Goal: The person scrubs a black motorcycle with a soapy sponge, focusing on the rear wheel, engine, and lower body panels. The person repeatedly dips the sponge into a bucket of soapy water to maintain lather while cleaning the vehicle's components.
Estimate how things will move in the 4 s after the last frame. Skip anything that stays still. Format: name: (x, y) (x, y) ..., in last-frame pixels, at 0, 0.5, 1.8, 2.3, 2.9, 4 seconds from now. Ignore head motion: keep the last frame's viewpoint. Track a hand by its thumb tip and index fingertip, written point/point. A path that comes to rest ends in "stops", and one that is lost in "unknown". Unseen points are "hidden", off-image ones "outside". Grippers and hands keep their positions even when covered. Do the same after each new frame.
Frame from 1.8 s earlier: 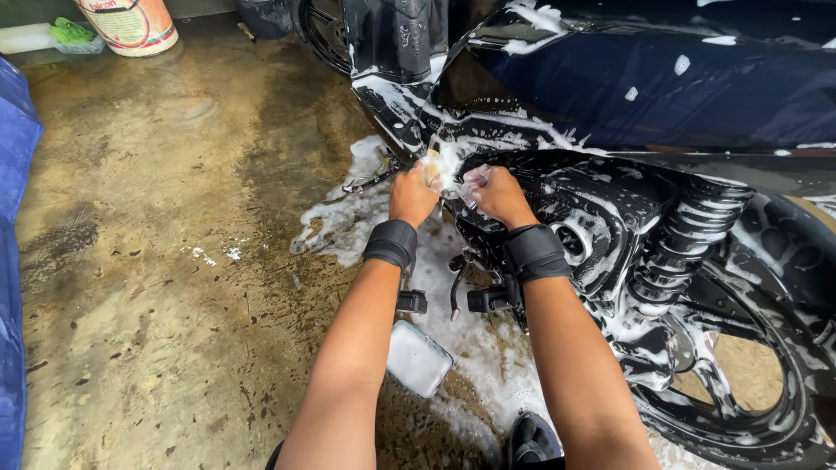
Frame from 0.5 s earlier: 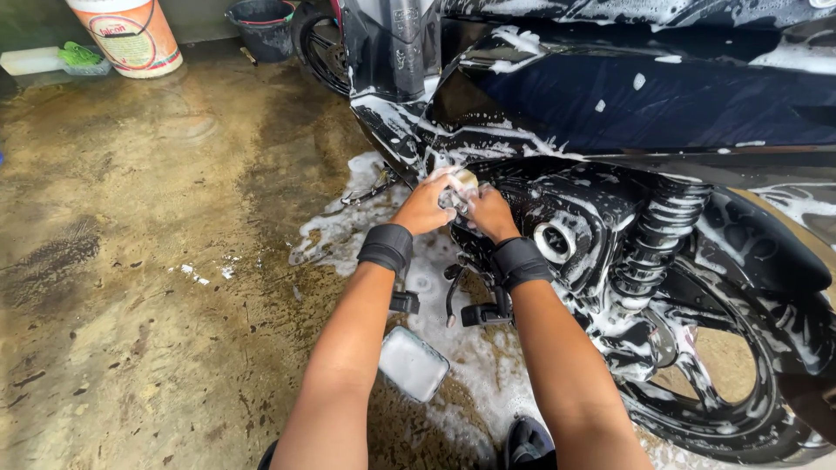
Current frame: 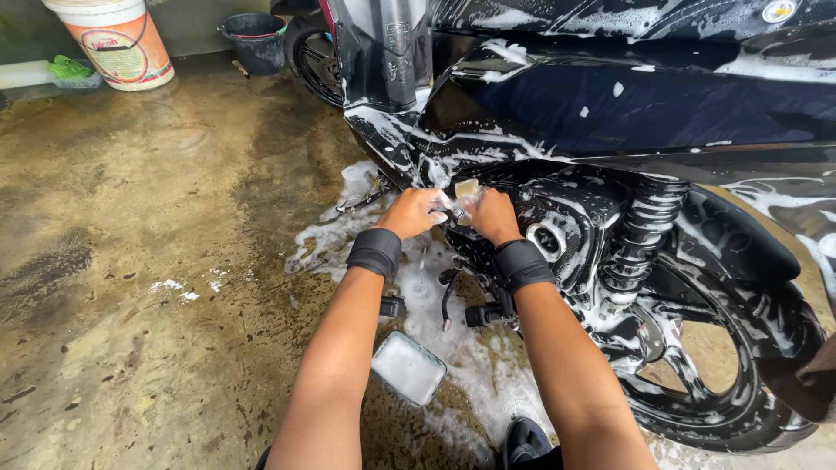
soapy yellow sponge: (466, 192) (466, 180) (493, 147) (446, 133) (462, 132) (445, 135)
left hand: (445, 219)/(446, 206) (456, 210)/(460, 176) (465, 162)/(494, 130) (441, 154)/(436, 136) (459, 155)/(457, 128) (442, 151)/(430, 124)
right hand: (464, 203)/(474, 201) (464, 199)/(478, 199) (501, 165)/(479, 153) (493, 165)/(483, 169) stops

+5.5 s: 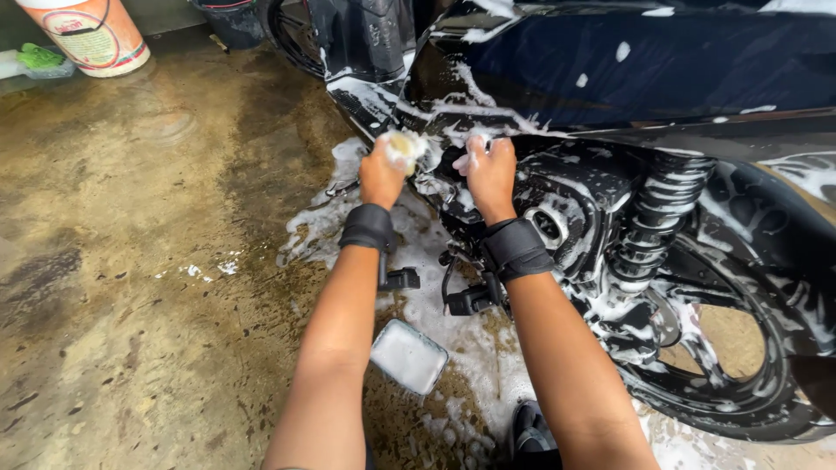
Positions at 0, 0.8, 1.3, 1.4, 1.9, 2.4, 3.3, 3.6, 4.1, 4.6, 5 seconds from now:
soapy yellow sponge: (404, 149) (388, 169) (397, 192) (408, 189) (416, 183) (417, 174) (417, 180) (402, 218) (411, 285) (398, 324) (406, 316)
left hand: (404, 158)/(390, 136) (388, 183)/(369, 139) (377, 197)/(382, 179) (379, 204)/(386, 176) (355, 206)/(361, 200) (346, 203)/(356, 199) (350, 217)/(359, 212) (382, 235)/(385, 234) (402, 312)/(401, 307) (395, 343)/(388, 335) (402, 331)/(399, 318)
right hand: (473, 136)/(463, 153) (419, 193)/(421, 186) (399, 195)/(397, 189) (406, 190)/(413, 189) (418, 181)/(427, 173) (423, 177)/(428, 167) (425, 184)/(426, 170) (406, 219)/(399, 198) (410, 294)/(407, 274) (397, 339)/(394, 318) (409, 333)/(408, 326)

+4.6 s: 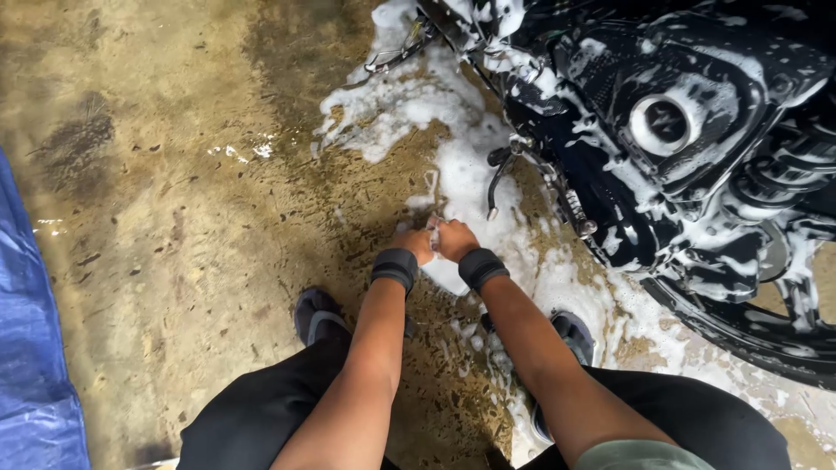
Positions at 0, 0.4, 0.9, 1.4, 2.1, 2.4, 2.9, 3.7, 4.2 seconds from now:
soapy yellow sponge: (435, 232) (444, 223) (489, 143) (489, 103) (506, 52) (513, 33) (528, 34) (512, 43) (476, 92)
left hand: (432, 252)/(424, 243) (440, 239)/(436, 225) (476, 174)/(479, 141) (490, 128)/(469, 107) (502, 62)/(488, 53) (502, 65)/(484, 40) (504, 72)/(500, 49) (508, 75)/(503, 54) (478, 101)/(466, 100)
right hand: (433, 248)/(431, 225) (446, 242)/(445, 233) (490, 157)/(506, 130) (561, 113)/(577, 98) (616, 47)/(626, 38) (600, 52)/(608, 42) (598, 63)/(605, 53) (597, 65)/(603, 48) (605, 60)/(612, 55)

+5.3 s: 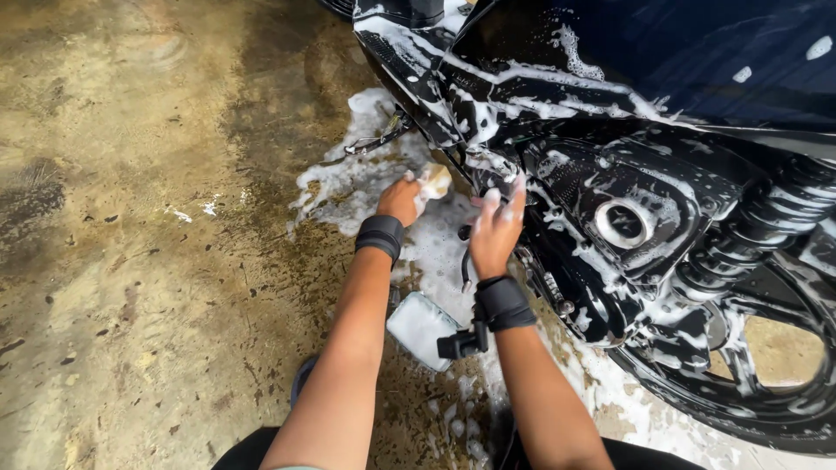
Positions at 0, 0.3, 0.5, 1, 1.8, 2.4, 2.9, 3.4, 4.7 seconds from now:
soapy yellow sponge: (434, 181) (421, 173) (417, 173) (422, 198) (418, 153) (432, 164) (427, 160) (417, 149) (427, 118)
left hand: (423, 200)/(423, 192) (407, 196)/(404, 192) (405, 192)/(402, 182) (402, 211)/(412, 193) (316, 173)/(325, 169) (362, 175)/(368, 173) (356, 185)/(365, 183) (364, 186)/(370, 182) (429, 131)/(427, 97)
right hand: (491, 193)/(514, 174) (426, 243)/(421, 236) (419, 246)/(413, 243) (418, 210)/(423, 205) (437, 153)/(428, 143) (435, 162)/(447, 169) (441, 161)/(433, 155) (422, 156)/(419, 145) (418, 185)/(419, 179)

